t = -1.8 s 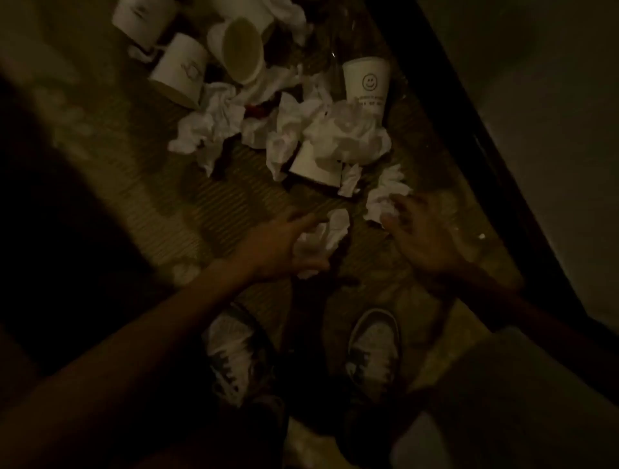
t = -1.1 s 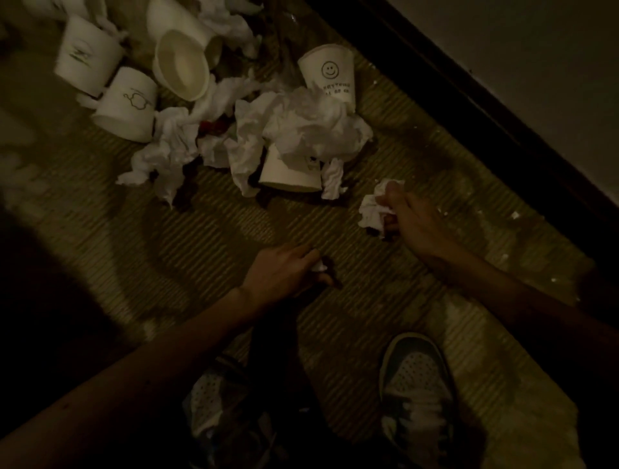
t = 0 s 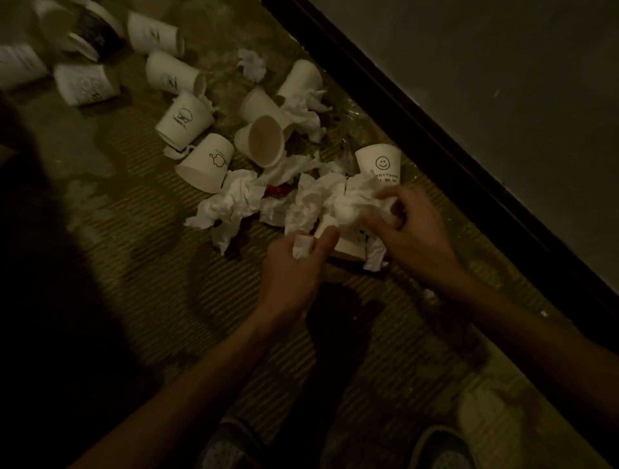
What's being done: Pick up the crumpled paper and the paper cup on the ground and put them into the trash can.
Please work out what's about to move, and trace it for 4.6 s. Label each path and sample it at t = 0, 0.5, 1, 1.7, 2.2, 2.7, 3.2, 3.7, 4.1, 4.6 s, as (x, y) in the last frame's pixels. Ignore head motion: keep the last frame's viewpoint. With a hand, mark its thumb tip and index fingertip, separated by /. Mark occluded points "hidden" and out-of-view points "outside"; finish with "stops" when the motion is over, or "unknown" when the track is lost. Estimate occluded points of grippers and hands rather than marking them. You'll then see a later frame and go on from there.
crumpled white paper wad: (304, 249) (310, 289) (329, 261) (294, 295) (267, 327) (400, 212) hidden outside outside hidden
paper cup with animal face: (344, 241) (344, 241) (344, 241) (344, 241) (305, 316) (426, 228) outside outside hidden hidden
large crumpled white paper: (360, 200) (339, 203) (347, 230) (325, 217) stops
left hand: (333, 226)/(328, 257) (301, 212)/(317, 252) (326, 194)/(339, 204) (309, 271)/(314, 283) (254, 284)/(267, 293) (406, 175)/(412, 172) unknown
right hand: (361, 211)/(372, 197) (343, 216)/(348, 211) (343, 215)/(326, 222) (306, 272)/(295, 283) (297, 346)/(302, 285) (449, 236)/(460, 210) unknown

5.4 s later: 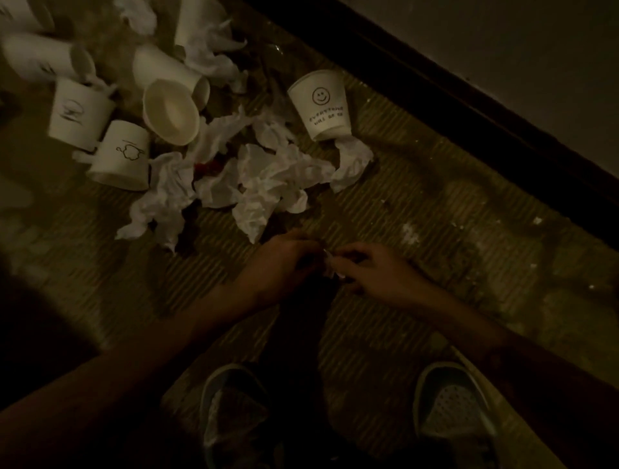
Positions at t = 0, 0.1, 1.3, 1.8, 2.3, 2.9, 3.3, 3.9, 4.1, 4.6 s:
small crumpled paper wad: (333, 266) (335, 265) (368, 248) (357, 239) (344, 229) (351, 234) (365, 229) (385, 222) (378, 215) (364, 167)
large crumpled white paper: (274, 184) (274, 184) (282, 189) (343, 208) hidden hidden hidden hidden hidden hidden
crumpled white paper: (351, 161) (351, 161) (351, 161) (351, 161) (351, 161) (351, 161) (351, 161) (359, 195) (361, 208) hidden
left hand: (323, 264)/(326, 253) (327, 253)/(329, 248) (297, 194)/(299, 211) (339, 218)/(343, 236) (348, 191)/(356, 196) (346, 206)/(356, 192) (340, 184)/(344, 171) (361, 155)/(358, 190) (357, 156)/(365, 200) (306, 113)/(331, 147)
right hand: (327, 259)/(328, 259) (326, 246)/(325, 251) (370, 200)/(354, 236) (376, 178)/(327, 192) (345, 201)/(325, 207) (377, 188)/(325, 206) (353, 184)/(333, 216) (401, 166)/(365, 203) (393, 160)/(357, 196) (337, 135)/(350, 158)

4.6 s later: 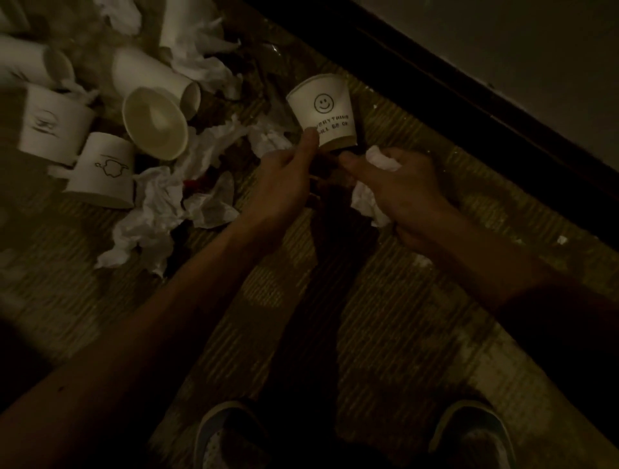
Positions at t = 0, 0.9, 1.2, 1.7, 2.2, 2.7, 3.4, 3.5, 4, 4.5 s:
small crumpled paper wad: (373, 187) (363, 182) (490, 167) hidden outside hidden hidden hidden hidden hidden
smiley-face paper cup: (324, 111) (341, 121) (500, 72) hidden hidden hidden hidden hidden hidden hidden
large crumpled paper wad: (147, 219) (147, 219) (147, 219) (147, 219) (147, 219) (147, 219) (147, 219) (147, 219) (139, 194) (159, 215)
left hand: (308, 127)/(337, 165) (343, 128)/(328, 141) (504, 112)/(459, 62) unknown
right hand: (344, 150)/(357, 176) (374, 116)/(356, 145) (583, 47)/(481, 119) unknown

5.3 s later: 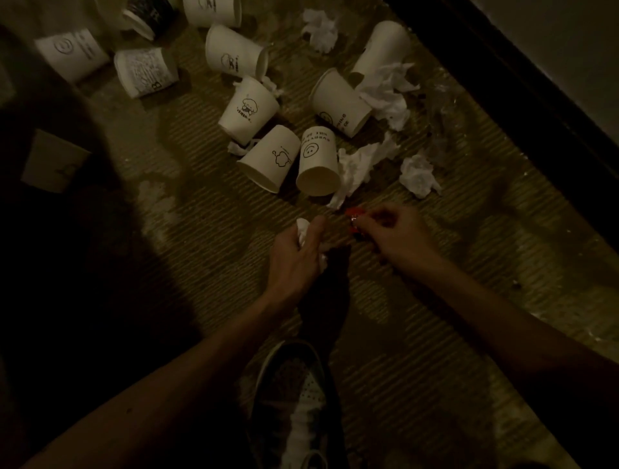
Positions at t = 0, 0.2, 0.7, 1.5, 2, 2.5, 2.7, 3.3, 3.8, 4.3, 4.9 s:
large crumpled paper wad: (307, 237) (316, 242) (330, 253) (320, 244) (336, 245) (363, 223) (364, 228) (352, 224) (325, 242) (268, 268) (275, 268)
small red wrapper: (356, 219) (354, 214) (343, 232) (333, 235) (340, 224) (348, 212) (350, 216) (339, 208) hidden hidden hidden
long twisted white paper: (362, 166) (362, 166) (362, 166) (351, 180) (346, 217) (378, 218) hidden hidden hidden hidden hidden
crumpled white paper ball: (419, 175) (419, 175) (419, 175) (419, 175) (419, 175) (419, 175) (419, 175) (415, 175) (332, 237) hidden hidden
tiny white paper scrap: hidden hidden hidden hidden (289, 257) (289, 257) (289, 257) (289, 257) (289, 257) (289, 257) (292, 239)
left hand: (319, 215)/(316, 245) (323, 218)/(330, 228) (327, 213)/(344, 230) (313, 201)/(330, 216) (325, 214)/(341, 234) (364, 193)/(372, 216) (372, 204)/(373, 228) (355, 196)/(356, 220) (341, 226)/(347, 225) (264, 239)/(277, 267) (263, 223)/(285, 259)
right hand: (356, 215)/(358, 220) (346, 218)/(356, 213) (333, 241)/(346, 231) (347, 191)/(353, 172) (355, 233)/(367, 226) (370, 221)/(366, 225) (393, 219)/(382, 232) (408, 184)/(407, 196) (351, 199)/(328, 228) (297, 256)/(292, 237) (287, 237)/(289, 245)

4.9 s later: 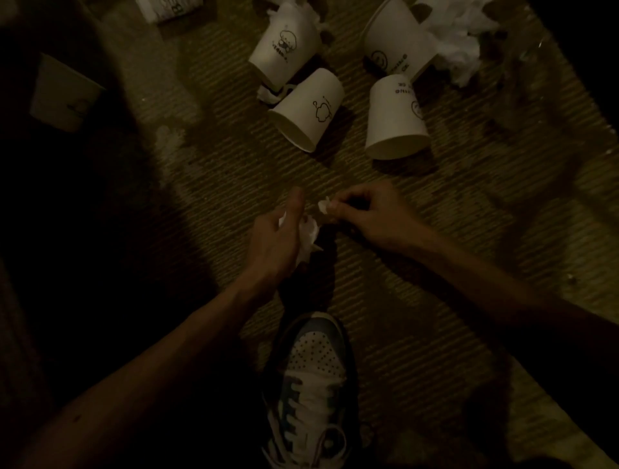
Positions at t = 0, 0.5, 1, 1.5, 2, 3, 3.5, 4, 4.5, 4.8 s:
large crumpled paper wad: (304, 236) (356, 197) (373, 141) outside hidden hidden hidden hidden hidden hidden
smiley-face paper cup: (396, 117) (396, 117) (400, 116) outside hidden hidden hidden hidden hidden hidden
clear plastic wrapper: (516, 72) (516, 72) (516, 72) (516, 72) (516, 72) (516, 72) (516, 72) (516, 72) (511, 82) (519, 108)
left hand: (295, 185)/(317, 228) (354, 150)/(367, 186) (371, 90)/(384, 118) outside unknown
right hand: (320, 204)/(321, 213) (391, 140)/(391, 151) (397, 127)/(424, 92) outside unknown

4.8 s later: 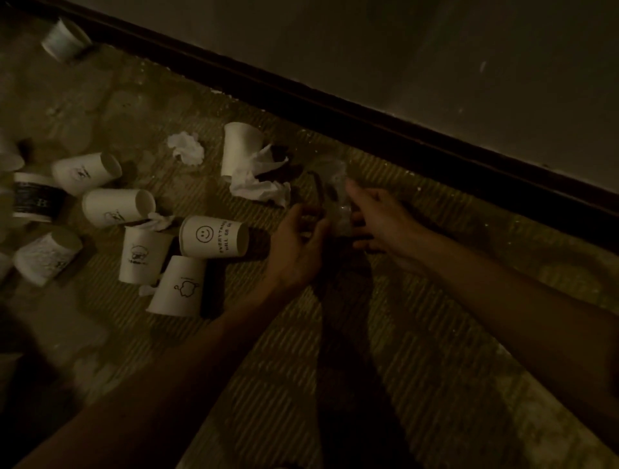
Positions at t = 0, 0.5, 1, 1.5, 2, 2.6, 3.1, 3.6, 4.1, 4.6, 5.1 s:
clear plastic wrapper: (334, 196) (345, 221) (333, 227) (343, 223) (346, 242) (372, 241) (377, 235) (344, 206) (327, 198) (400, 187) hidden
ragged crumpled white paper: (259, 177) (259, 177) (265, 178) (291, 222) (329, 247) (386, 244) (387, 243) (358, 231) (347, 218) (414, 209) hidden
paper cup with black-dot drawing: (241, 148) (241, 148) (241, 148) (241, 148) (241, 148) (241, 148) (241, 148) (241, 148) (274, 147) (355, 213) hidden
left hand: (326, 218)/(325, 211) (350, 266)/(359, 262) (260, 194)/(248, 157) (288, 212)/(285, 216) (326, 236)/(320, 236) (330, 197)/(334, 199) (360, 228)/(361, 238) (317, 209)/(309, 188) (286, 169)/(255, 143) (369, 211)/(342, 171) unknown
right hand: (345, 181)/(349, 194) (317, 225)/(346, 195) (314, 230)/(331, 215) (322, 236)/(330, 223) (332, 203)/(307, 222) (371, 194)/(366, 227) (379, 191)/(364, 227) (323, 212)/(329, 217) (309, 200)/(323, 207) (379, 178)/(383, 184) unknown

